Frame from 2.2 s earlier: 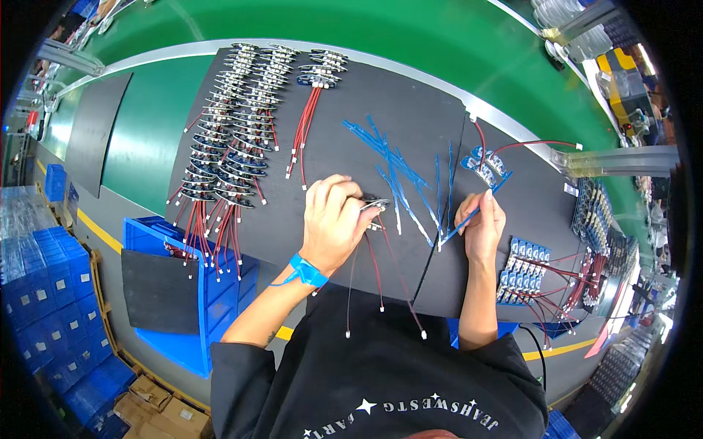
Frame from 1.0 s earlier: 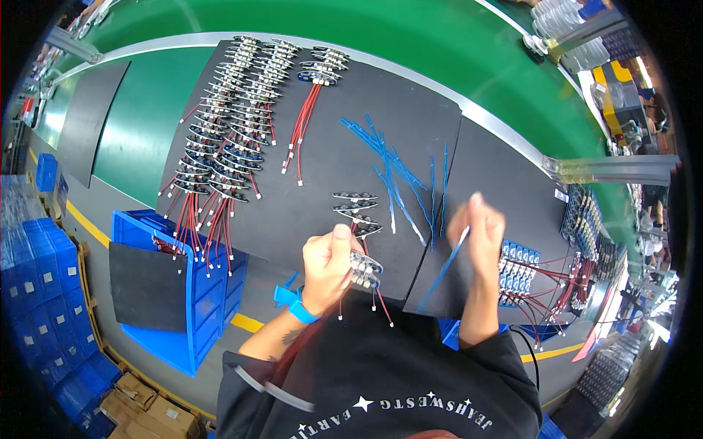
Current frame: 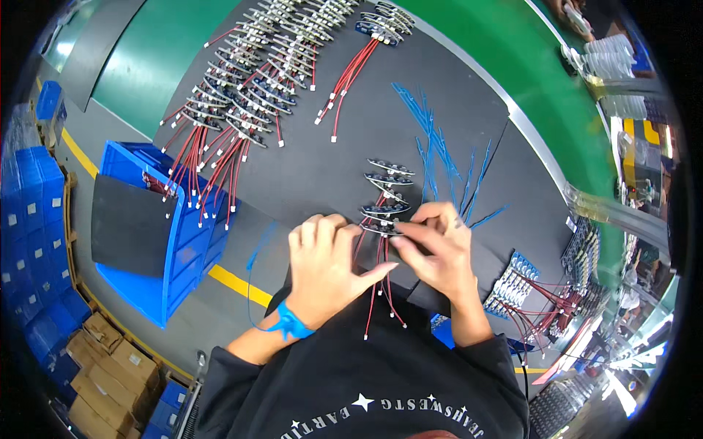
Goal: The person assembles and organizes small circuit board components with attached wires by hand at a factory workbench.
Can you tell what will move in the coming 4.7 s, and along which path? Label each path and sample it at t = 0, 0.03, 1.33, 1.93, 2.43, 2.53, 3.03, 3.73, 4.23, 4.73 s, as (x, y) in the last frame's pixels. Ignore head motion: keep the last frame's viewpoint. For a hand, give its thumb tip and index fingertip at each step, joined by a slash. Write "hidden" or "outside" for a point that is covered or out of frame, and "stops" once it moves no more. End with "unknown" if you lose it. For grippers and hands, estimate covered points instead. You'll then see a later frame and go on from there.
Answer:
bunch of small wired circuit boards: (388, 192) (388, 192) (334, 163) (358, 62) (363, 57) stops
blue circuit board panel with red wires: (512, 284) (512, 284) (512, 284) (512, 284) (524, 284) (521, 278) (464, 244) (415, 225) (336, 262) (321, 227)
half circuit board panel with red wires: hidden hidden hidden hidden hidden hidden hidden (539, 237) (547, 223) (547, 223)
small blue circuit board: hidden hidden hidden hidden hidden hidden hidden hidden (397, 203) (348, 90)
blue circuit board edge strip: hidden hidden hidden hidden hidden hidden hidden hidden (355, 196) (304, 177)
left hand: (378, 256)/(356, 235) (385, 258)/(361, 233) (318, 201)/(316, 184) (342, 86)/(334, 83) (475, 280)/(476, 271) (481, 264)/(477, 261) (455, 256)/(471, 234) (403, 194)/(417, 204) (338, 207)/(356, 229) (305, 198)/(310, 209)
right hand: (401, 240)/(405, 224) (404, 236)/(408, 220) (360, 169)/(358, 144) (490, 248)/(492, 251) (511, 291)/(532, 289) (510, 301)/(530, 298) (512, 240)/(499, 225) (518, 259)/(506, 234) (413, 209)/(402, 198) (358, 130)/(356, 119)

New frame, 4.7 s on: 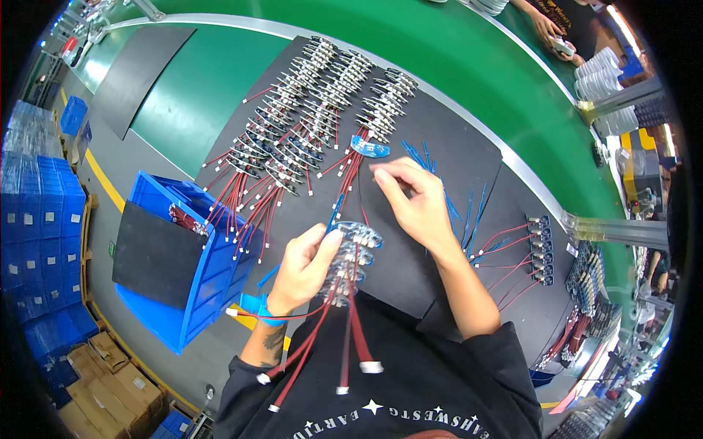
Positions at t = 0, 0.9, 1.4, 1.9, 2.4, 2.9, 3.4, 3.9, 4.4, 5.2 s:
blue circuit board panel with red wires: (348, 260) (360, 279) (275, 278) (335, 268) (318, 251) (264, 226) (295, 280) (320, 261) (335, 276) hidden
small blue circuit board: (370, 147) (457, 204) stops
small wired circuit board: hidden (388, 234) (360, 145) (368, 136) hidden hidden hidden hidden hidden hidden
small wired circuit board: hidden hidden hidden (357, 232) (355, 205) (363, 152) (362, 154) hidden hidden hidden
blue circuit board edge strip: (333, 219) (369, 220) (256, 214) (338, 211) (285, 188) (229, 165) (264, 192) (299, 217) (304, 208) (247, 226)
left hand: (334, 237)/(338, 247) (355, 239)/(368, 250) (247, 232)/(273, 245) (329, 244)/(343, 248) (303, 240)/(319, 226) (234, 208)/(266, 225) (267, 251)/(306, 270) (312, 260)/(317, 260) (318, 273)/(329, 299) (296, 266)/(307, 291)
right hand: (378, 181)/(377, 171) (401, 241)/(392, 227) (373, 156)/(373, 149) (364, 230)/(353, 220) (344, 222)/(339, 197) (358, 157)/(364, 137) (360, 206)/(354, 202) (340, 263)/(330, 245) (356, 273)/(337, 265) (422, 265)/(418, 256)

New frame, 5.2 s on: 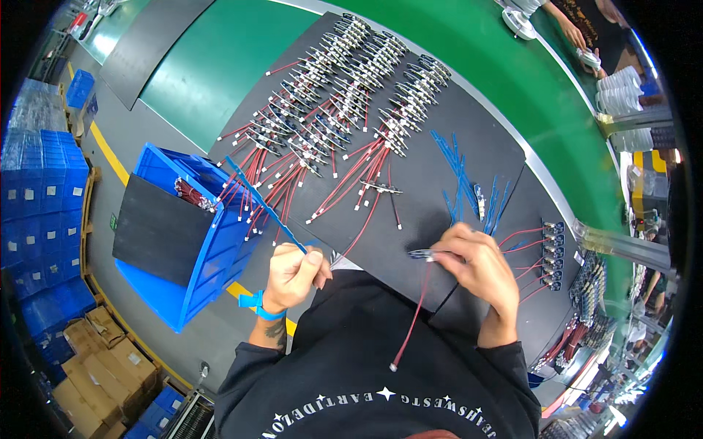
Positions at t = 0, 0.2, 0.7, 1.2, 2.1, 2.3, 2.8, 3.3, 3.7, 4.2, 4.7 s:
half circuit board panel with red wires: (552, 256) (552, 256) (552, 256) (552, 256) (579, 297) (588, 290) (474, 227) (455, 237) (451, 240) (464, 228) (541, 210)
small wired circuit board: (426, 255) (404, 220) (376, 152) (373, 153) (403, 149) (403, 149) hidden hidden hidden hidden hidden
blue circuit board edge strip: (267, 206) (261, 201) (237, 238) (269, 232) (514, 299) (530, 299) stops
blue circuit board edge strip: hidden hidden hidden hidden hidden hidden (513, 246) (499, 244) (488, 257) (490, 265) (533, 254)
left hand: (315, 252)/(324, 277) (321, 243)/(330, 267) (301, 274)/(315, 295) (344, 267)/(342, 287) (485, 337)/(467, 317) (496, 300)/(476, 301) (469, 223)/(470, 236) (450, 203)/(460, 226) (449, 212)/(456, 235) (464, 198)/(461, 236) (460, 209)/(448, 210)
right hand: (441, 258)/(438, 249) (418, 223)/(421, 214) (392, 169)/(393, 160) (380, 167)/(383, 160) (590, 304)/(591, 302) (590, 308)/(593, 302) (501, 251)/(485, 251) (438, 287)/(437, 299) (440, 292)/(439, 300) (488, 236)/(467, 249) (542, 238)/(520, 245)

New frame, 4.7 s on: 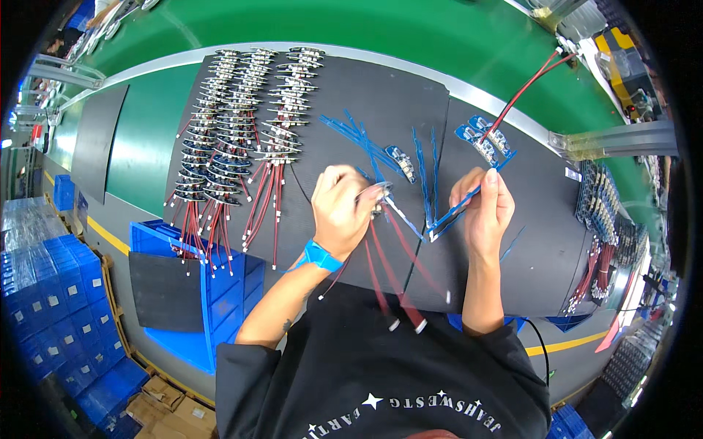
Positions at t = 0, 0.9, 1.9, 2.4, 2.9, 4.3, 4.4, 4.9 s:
half circuit board panel with red wires: (485, 140) (369, 235) (344, 276) (359, 257) hidden hidden hidden hidden
blue circuit board edge strip: (467, 201) (394, 280) (490, 227) stops
bunch of small wired circuit boards: (377, 196) (370, 208) (370, 208) (370, 208) (370, 210) (299, 224) (273, 195) (261, 189)
left hand: (375, 182)/(365, 188) (326, 201)/(360, 209) (326, 254)/(338, 270) (365, 252)/(359, 249) (364, 244)/(366, 234) (304, 259)/(296, 255) (276, 227)/(268, 222) (252, 233)/(242, 221)
right hand: (493, 173)/(470, 191) (389, 271)/(396, 281) (390, 243)/(391, 234) (382, 268)/(377, 245) (414, 254)/(414, 248) (321, 209)/(308, 199) (295, 175)/(284, 167) (593, 237)/(596, 231)

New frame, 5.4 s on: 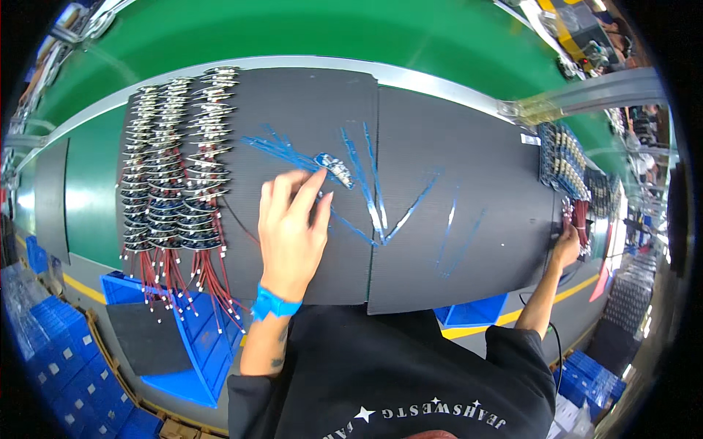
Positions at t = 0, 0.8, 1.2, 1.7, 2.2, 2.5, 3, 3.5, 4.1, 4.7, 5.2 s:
small blue circuit board: (334, 170) (363, 199) (378, 241) (355, 247) (346, 249) (344, 245) (342, 253) (311, 276) (192, 282) (191, 267) (193, 258)
blue circuit board edge strip: (467, 241) (467, 241) (467, 241) (467, 241) (467, 241) (467, 241) (467, 241) (467, 241) (467, 241) (467, 241) (477, 230)
red wire with white connectors: hidden (582, 221) (411, 248) (377, 265) (360, 263) (353, 260) (346, 269) (359, 323) (219, 335) (217, 299) hidden
left hand: (323, 199)/(321, 174) (358, 211)/(352, 176) (381, 258)/(379, 217) (352, 263)/(351, 232) (339, 261)/(339, 237) (329, 262)/(335, 241) (326, 271)/(331, 251) (302, 290)/(302, 271) (193, 343)/(179, 333) (212, 287)/(200, 279) (195, 287)/(186, 277)
right hand: (568, 226)/(570, 226) (583, 235)/(585, 230) (415, 256)/(417, 242) (380, 266)/(381, 252) (363, 271)/(360, 273) (360, 267)/(364, 265) (348, 275)/(350, 269) (320, 283)/(313, 273) (204, 281)/(197, 272) (204, 269)/(200, 259) (461, 227)/(495, 213)

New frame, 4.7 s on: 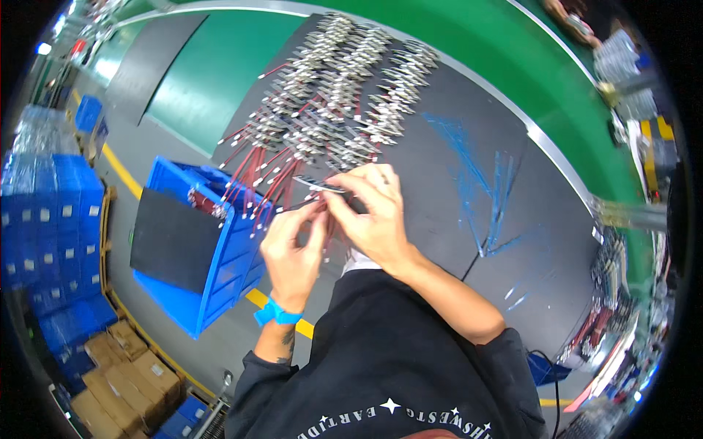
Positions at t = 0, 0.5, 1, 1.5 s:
blue circuit board edge strip: (518, 301) (537, 285) hidden hidden
bunch of thin blue strips: (467, 162) (467, 162) (457, 149) (459, 142)
left hand: (320, 218)/(315, 204) (306, 208)/(303, 193) (434, 316)/(455, 287) (433, 300)/(452, 284)
right hand: (331, 196)/(335, 185) (529, 276)/(554, 277) (447, 174)/(465, 153) (453, 170)/(456, 162)

